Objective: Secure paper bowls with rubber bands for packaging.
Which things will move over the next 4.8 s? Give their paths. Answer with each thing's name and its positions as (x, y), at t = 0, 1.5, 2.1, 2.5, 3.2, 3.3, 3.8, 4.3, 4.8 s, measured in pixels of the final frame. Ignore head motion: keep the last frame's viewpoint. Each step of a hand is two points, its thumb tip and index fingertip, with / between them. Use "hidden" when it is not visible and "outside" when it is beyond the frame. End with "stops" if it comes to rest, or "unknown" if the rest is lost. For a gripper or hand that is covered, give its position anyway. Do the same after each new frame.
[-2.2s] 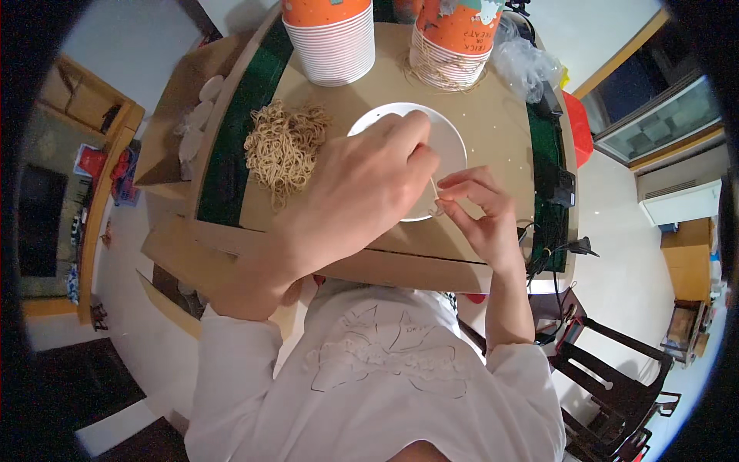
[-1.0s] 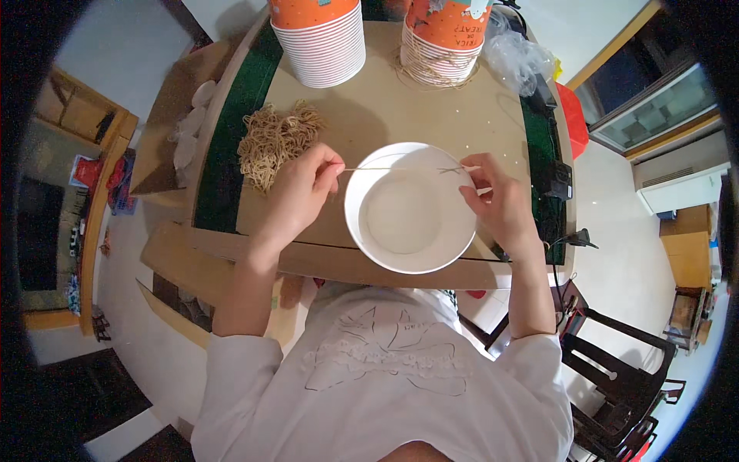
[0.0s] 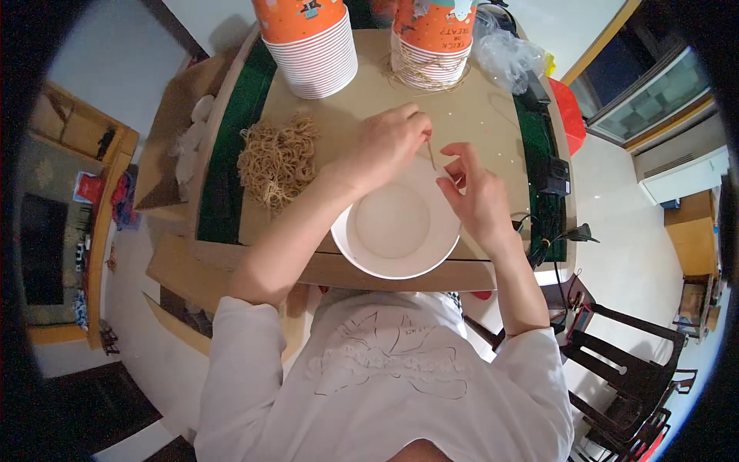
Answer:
orange paper bucket: (396, 219) (397, 218) (419, 166) (417, 158) stops
piece of twine: (431, 154) (427, 154) (391, 129) (389, 141) (387, 219) (382, 218) (377, 204) (377, 198) (381, 127)
left hand: (421, 139)/(420, 133) (417, 145)/(416, 143) (360, 157)/(359, 156) (361, 221)/(352, 193) (380, 253)/(392, 254) (374, 252)/(386, 255) (372, 248)/(376, 228) (402, 246)/(394, 242) (406, 207)/(418, 197)
right hand: (443, 182)/(448, 153) (429, 163)/(434, 156) (436, 117)/(438, 110) (411, 247)/(404, 240) (413, 226)/(398, 236) (433, 225)/(422, 228) (425, 252)/(414, 261) (405, 254)/(407, 251) (421, 216)/(422, 216)

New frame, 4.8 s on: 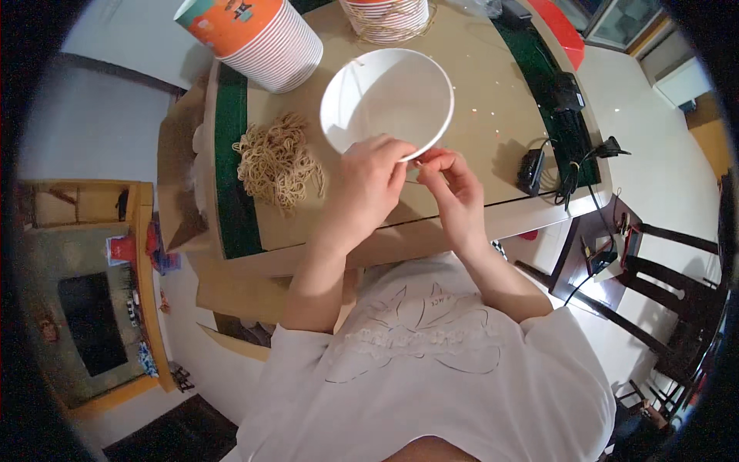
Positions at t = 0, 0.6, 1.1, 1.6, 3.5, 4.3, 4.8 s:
orange paper bucket: (387, 104) (375, 116) (365, 127) (358, 129) (351, 118) (346, 121) (343, 120)
piece of twine: (353, 92) (319, 115) (331, 128) (337, 131) (336, 123) (325, 126) (324, 127)
left hand: (404, 166)/(412, 151) (415, 159)/(419, 150) (404, 135)/(403, 129) (411, 147)/(408, 131) (420, 142)/(424, 153) (420, 153)/(423, 153) (415, 154)/(416, 153)
right hand: (425, 170)/(426, 169) (428, 161)/(426, 162) (427, 153)/(425, 141) (425, 141)/(428, 137) (434, 160)/(428, 148) (435, 156)/(435, 150) (430, 156)/(434, 151)

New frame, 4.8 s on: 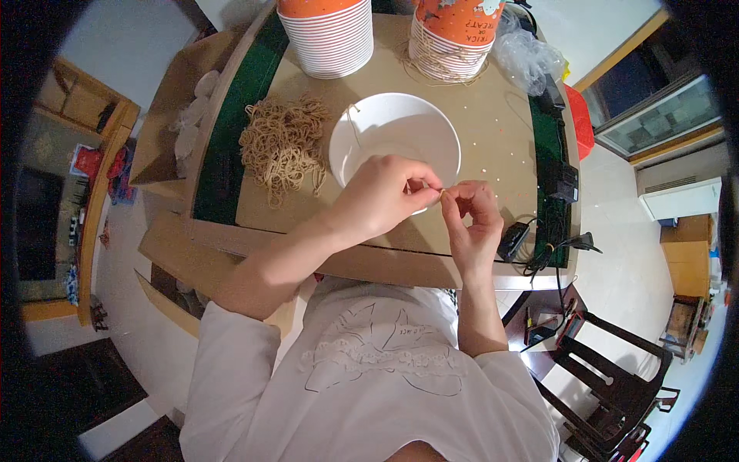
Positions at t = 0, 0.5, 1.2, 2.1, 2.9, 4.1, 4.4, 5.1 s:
orange paper bucket: (395, 139) (392, 134) (392, 131) (393, 130) (396, 133) (394, 135) (386, 128) (378, 178)
piece of twine: (354, 132) (353, 128) (349, 125) (352, 122) (355, 126) (350, 132) (425, 184) (425, 175)
left hand: (433, 194)/(433, 192) (427, 181)/(424, 180) (418, 176)/(417, 165) (416, 181)/(416, 171) (419, 184)/(421, 173) (415, 192)/(411, 183) (415, 186)/(414, 176) (413, 166)/(405, 161)
right hand: (442, 199)/(447, 196) (435, 197)/(440, 190) (434, 193)/(437, 190) (434, 194)/(439, 192) (434, 196)/(440, 192) (434, 197)/(437, 192) (431, 195)/(436, 186) (428, 190)/(431, 186)

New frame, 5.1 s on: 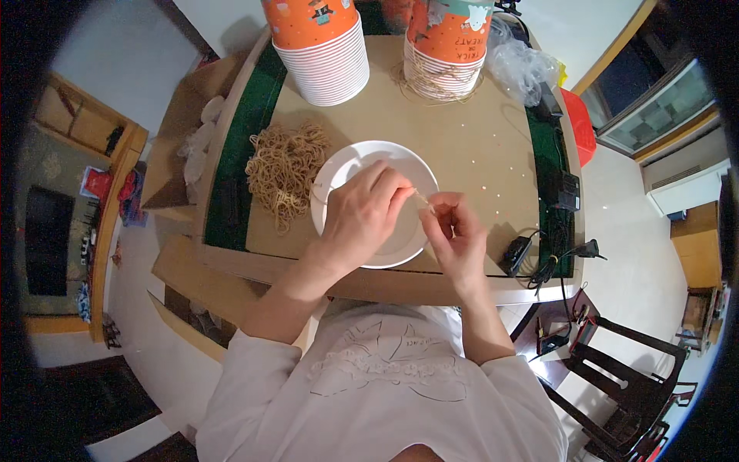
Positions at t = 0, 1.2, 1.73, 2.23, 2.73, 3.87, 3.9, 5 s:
orange paper bucket: (376, 206) (395, 213) (403, 208) (396, 218) (397, 221) outside outside hidden
piece of twine: (421, 200) (431, 163) (428, 161) (422, 149) (323, 224) hidden hidden outside
left hand: (410, 192)/(401, 188) (414, 139)/(416, 142) (402, 115)/(405, 120) (401, 140)/(399, 148) (348, 166)/(356, 171) (407, 181)/(406, 177) (407, 181)/(406, 176) (416, 202)/(415, 197)
right hand: (426, 213)/(429, 209) (439, 178)/(452, 163) (454, 175)/(452, 177) (436, 166)/(435, 153) (437, 175)/(435, 181) outside unknown

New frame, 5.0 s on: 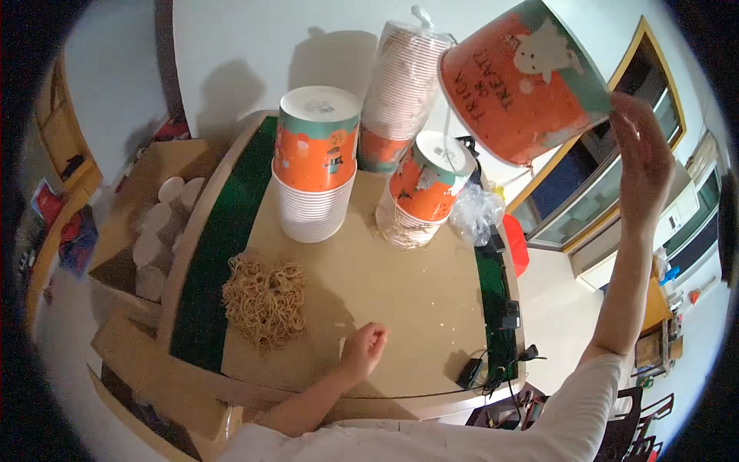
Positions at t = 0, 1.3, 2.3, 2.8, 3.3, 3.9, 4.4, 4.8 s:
orange paper bucket: (522, 87) (438, 181) stops
orange paper bucket: (316, 139) (316, 139) (335, 90) (417, 275) (418, 282) (440, 286) stops
orange paper bucket: hidden hidden (318, 133) (318, 133) (323, 118) (296, 163) (359, 317) (347, 327)
left hand: (385, 339)/(383, 334) (386, 344)/(387, 341) (357, 279)/(348, 265) (269, 153)/(276, 159) (296, 93)/(282, 71) (167, 143)/(175, 133) (318, 359)/(310, 346) (305, 382)/(301, 371)
right hand: (610, 117)/(605, 99) (467, 95)/(460, 76) (370, 31)/(370, 26) (477, 292)/(463, 279) (436, 319)/(423, 314) (441, 358)/(447, 340) (389, 368)/(383, 357) (386, 416)/(376, 401)

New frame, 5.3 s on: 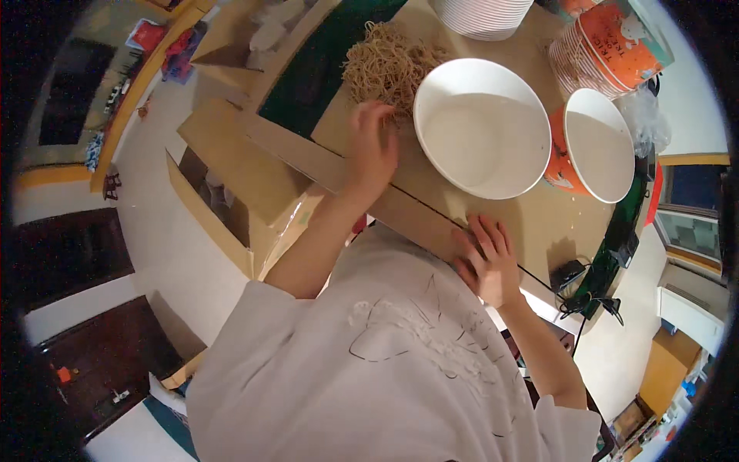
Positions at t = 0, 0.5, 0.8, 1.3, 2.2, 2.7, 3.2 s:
piece of twine: hidden hidden hidden hidden outside (419, 108) (445, 201)
left hand: (386, 123)/(387, 112) (316, 30)/(315, 30) (377, 44)/(378, 17) (371, 111)/(389, 104) outside (413, 71)/(409, 72) (358, 169)/(356, 163)
right hand: (462, 263)/(460, 233) (462, 261)/(463, 233) (458, 245)/(455, 216) (457, 207)/(457, 189) (459, 212)/(456, 203) (453, 201)/(445, 188) (554, 239)/(535, 236)

